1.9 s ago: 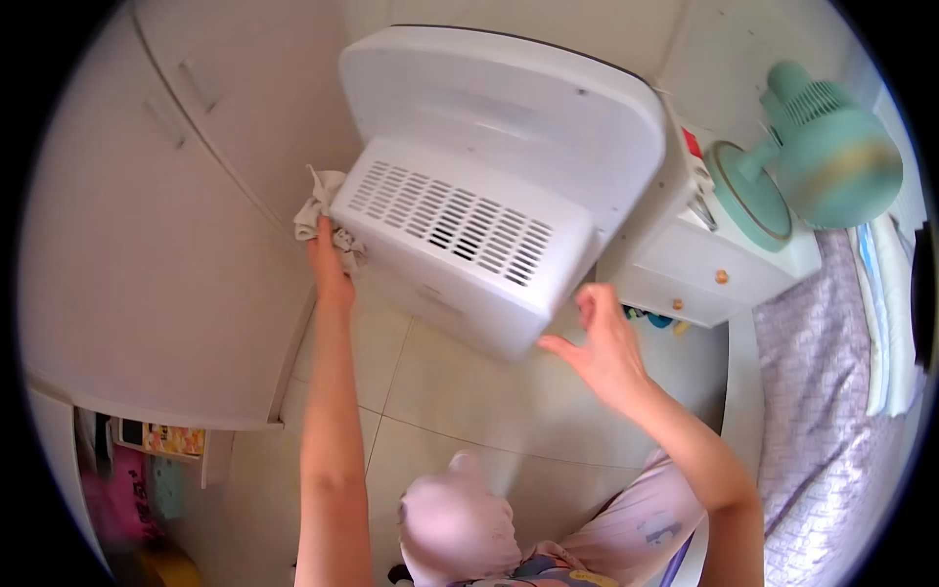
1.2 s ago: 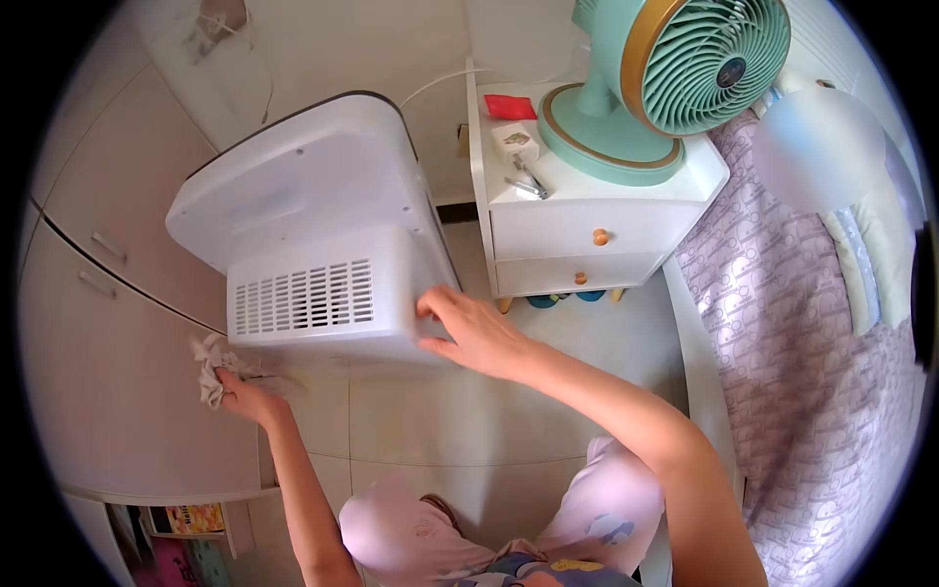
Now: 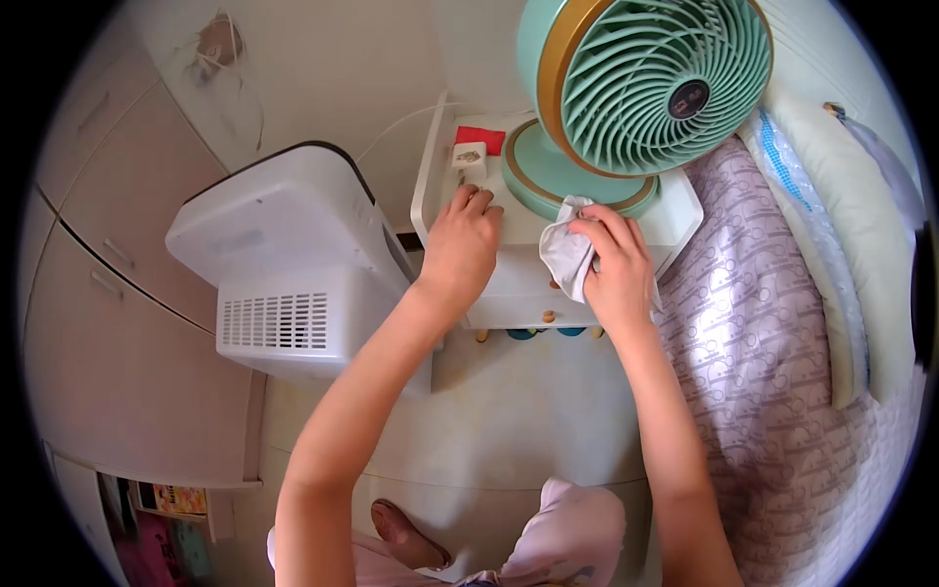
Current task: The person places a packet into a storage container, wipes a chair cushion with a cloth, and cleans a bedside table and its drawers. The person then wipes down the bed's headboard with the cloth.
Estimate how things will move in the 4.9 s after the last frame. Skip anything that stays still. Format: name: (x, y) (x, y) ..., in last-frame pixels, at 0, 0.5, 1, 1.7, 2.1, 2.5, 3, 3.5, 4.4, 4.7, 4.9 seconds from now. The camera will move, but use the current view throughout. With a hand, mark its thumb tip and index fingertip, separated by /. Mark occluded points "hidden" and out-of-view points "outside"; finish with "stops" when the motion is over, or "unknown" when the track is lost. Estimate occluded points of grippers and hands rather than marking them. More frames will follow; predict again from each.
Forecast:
crumpled white cloth: (569, 249) (569, 253) (565, 253) (490, 266) (462, 224) (469, 393) (300, 559) hidden hidden hidden hidden
small red packet: (480, 139) (494, 142) (488, 108) (374, 378) (423, 382) (418, 374) (240, 570) hidden hidden hidden hidden
left hand: (474, 231)/(493, 209) (472, 145)/(477, 143) (475, 112)/(475, 106) (351, 366)/(371, 359) (412, 371)/(421, 376) (415, 371)/(423, 375) (253, 575)/(269, 577) unknown
right hand: (587, 247)/(577, 227) (585, 246)/(571, 234) (582, 247)/(570, 235) (511, 248)/(489, 238) (480, 220)/(457, 204) (479, 382)/(456, 369) outside/(311, 569) unknown

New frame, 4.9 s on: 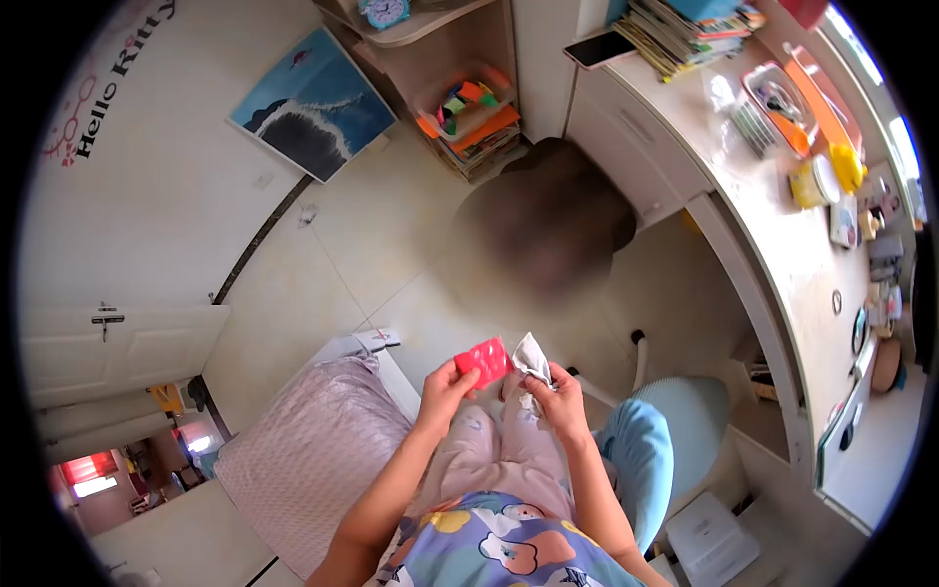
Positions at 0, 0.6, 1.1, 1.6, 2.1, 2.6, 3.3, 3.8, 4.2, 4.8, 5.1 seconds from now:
crumpled white cloth: (531, 361) (500, 295) (480, 254) (504, 261) (644, 383) (670, 427) (639, 338) (651, 309) (672, 257) (651, 257) (649, 268)
small red packet: (483, 362) (454, 120) (456, 108) (488, 170) (587, 314) (638, 319) (648, 292) (654, 273) (681, 204) hidden hidden
clear storage box with orange latches: (464, 106) (464, 106) (466, 107) (504, 171) (601, 322) (649, 329) (656, 300) (663, 277) (694, 204) (703, 166) (704, 173)
light blue swivel chair: (663, 452) (663, 452) (663, 452) (663, 452) (636, 459) (644, 499) (633, 451) stops
left hand: (477, 369)/(479, 365) (445, 122)/(447, 127) (445, 135)/(437, 137) (447, 206)/(447, 202) (542, 331)/(538, 320) (608, 335)/(602, 324) (632, 301)/(630, 298) (645, 283)/(642, 281) (680, 230)/(678, 223) (700, 174)/(702, 178) (699, 192)/(699, 196)
right hand: (525, 380)/(526, 368) (490, 196)/(493, 198) (474, 255)/(477, 256) (498, 265)/(504, 267) (634, 407)/(672, 388) (660, 435)/(686, 431) (642, 336)/(638, 337) (651, 301)/(652, 309) (681, 247)/(684, 247) (658, 247)/(658, 246) (657, 260)/(658, 258)

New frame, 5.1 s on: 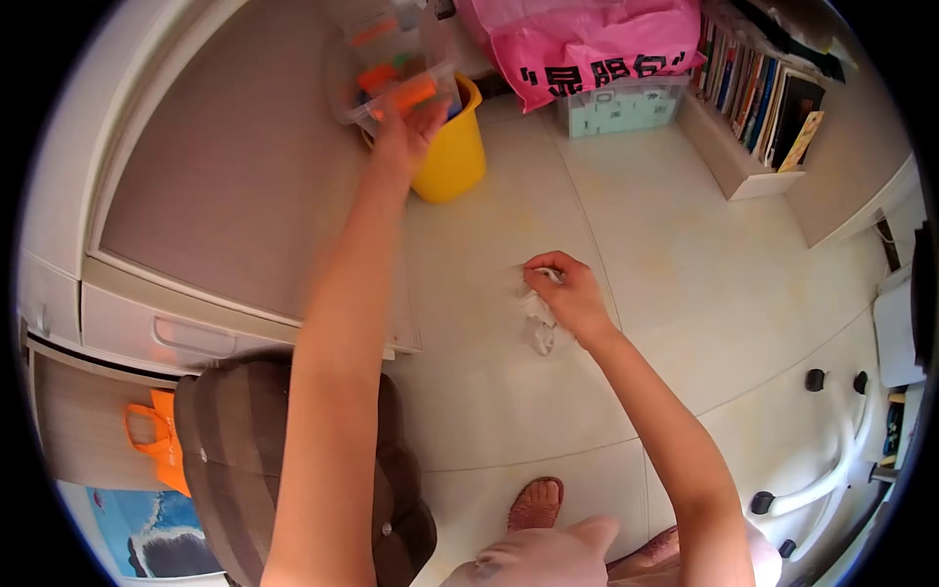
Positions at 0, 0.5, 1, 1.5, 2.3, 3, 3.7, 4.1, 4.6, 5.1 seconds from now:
crumpled white cloth: (541, 308) (553, 324) (573, 315) (584, 322) (560, 317) (559, 314) (653, 324) (763, 331) (876, 386) hidden
clear storage box with orange latches: (390, 70) (399, 77) (399, 77) (399, 77) (399, 77) (391, 50) (390, 59) (390, 59) (390, 59) hidden
yellow waste bin: (445, 147) (446, 144) (427, 124) (432, 116) (441, 111) (436, 107) (436, 107) (436, 107) (436, 107) hidden
left hand: (398, 87)/(415, 91) (439, 151)/(439, 143) (405, 122)/(406, 111) (456, 78)/(457, 77) (438, 74)/(447, 81) (399, 65)/(382, 43) (650, 334)/(641, 306) (756, 315)/(762, 292) (889, 389)/(894, 370) unknown
right hand: (528, 275)/(527, 269) (550, 297)/(546, 296) (571, 297)/(568, 298) (595, 307)/(594, 305) (555, 301)/(559, 292) (552, 300)/(557, 290) (669, 292)/(647, 295) (791, 287)/(764, 274) (877, 373)/(866, 367) unknown

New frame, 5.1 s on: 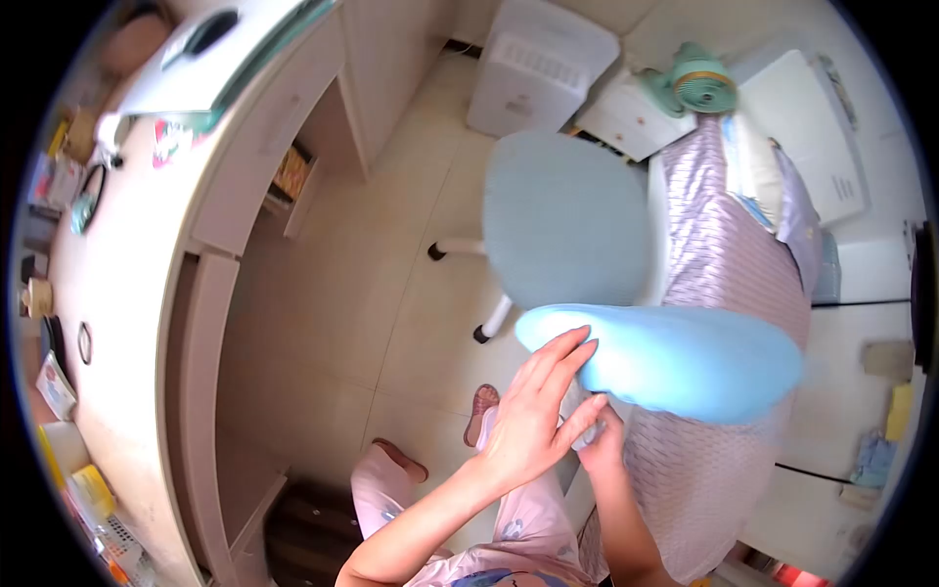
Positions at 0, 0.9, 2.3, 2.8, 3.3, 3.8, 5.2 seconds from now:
crumpled white cloth: (590, 429) (713, 462) (455, 416) (671, 259) (703, 157) (661, 118) hidden
light blue swivel chair: (605, 286) (553, 328) (325, 322) (297, 342) stops
left hand: (602, 403)/(589, 343) (556, 511)/(573, 480) (324, 550)/(268, 519) (685, 267)/(662, 238) (697, 154)/(690, 145) (664, 116)/(659, 112) (680, 59)/(668, 73)
right hand: (594, 409)/(589, 391) (748, 397)/(720, 401) (405, 329)/(426, 284) (672, 214)/(644, 220) (708, 155)/(696, 152) (660, 127)/(660, 120) (668, 153)/(670, 153)

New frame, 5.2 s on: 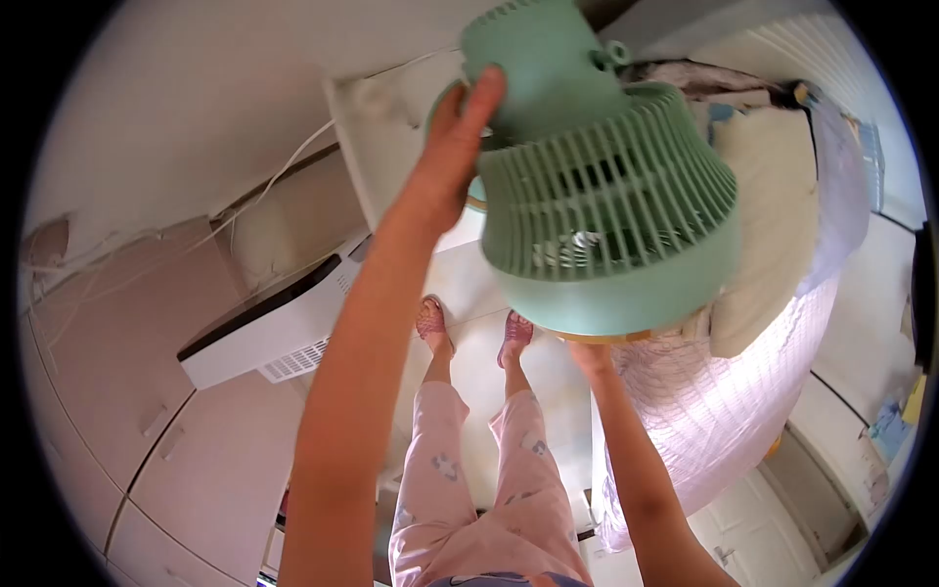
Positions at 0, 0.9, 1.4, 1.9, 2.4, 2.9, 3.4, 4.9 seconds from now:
crumpled white cloth: hidden (620, 126) (560, 75) (582, 231) (529, 175) (523, 219) (541, 222) (383, 157)
mint green fan with gold trim: (594, 183) (463, 184) (416, 207) (363, 163) (392, 156) (453, 185) (485, 174) (540, 169)
left hand: (478, 76)/(482, 99) (341, 173)/(377, 170) (342, 298)/(337, 289) (329, 242)/(321, 232) (365, 219)/(355, 201) (436, 270)/(443, 248) (480, 200)/(420, 177) (416, 288)/(386, 268)
right hand: (559, 316)/(566, 299) (612, 142)/(625, 117) (564, 87)/(558, 71) (603, 232)/(598, 208) (562, 193)/(554, 172) (531, 205)/(536, 191) (551, 217)/(563, 208) (377, 162)/(375, 142)

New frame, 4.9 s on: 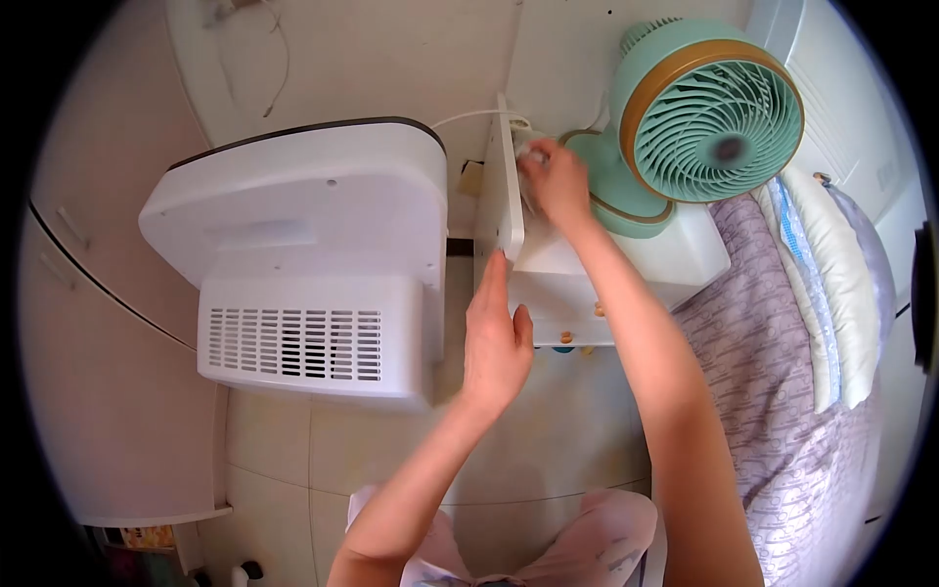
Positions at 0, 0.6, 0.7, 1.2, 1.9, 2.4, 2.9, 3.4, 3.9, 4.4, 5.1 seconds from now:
crumpled white cloth: (528, 164) (525, 243) (528, 255) (709, 229) (567, 262) (686, 302) (619, 346) (611, 331) (491, 338) (486, 321) (565, 355)
left hand: (516, 309)/(496, 253) (509, 315)/(498, 257) (533, 317)/(542, 265) (555, 334)/(587, 299) (527, 315)/(555, 283) (533, 320)/(561, 295) (528, 345)/(552, 323) (509, 424)/(518, 413) (509, 403)/(514, 395) (513, 417)/(519, 410) (504, 417)/(507, 408)
right hand: (523, 162)/(528, 147) (540, 260)/(544, 236) (548, 266)/(549, 244) (723, 250)/(721, 231) (569, 308)/(567, 295) (688, 314)/(694, 299) (616, 354)/(628, 347) (609, 327)/(625, 328) (504, 343)/(503, 328) (499, 327)/(483, 323) (573, 345)/(570, 344)

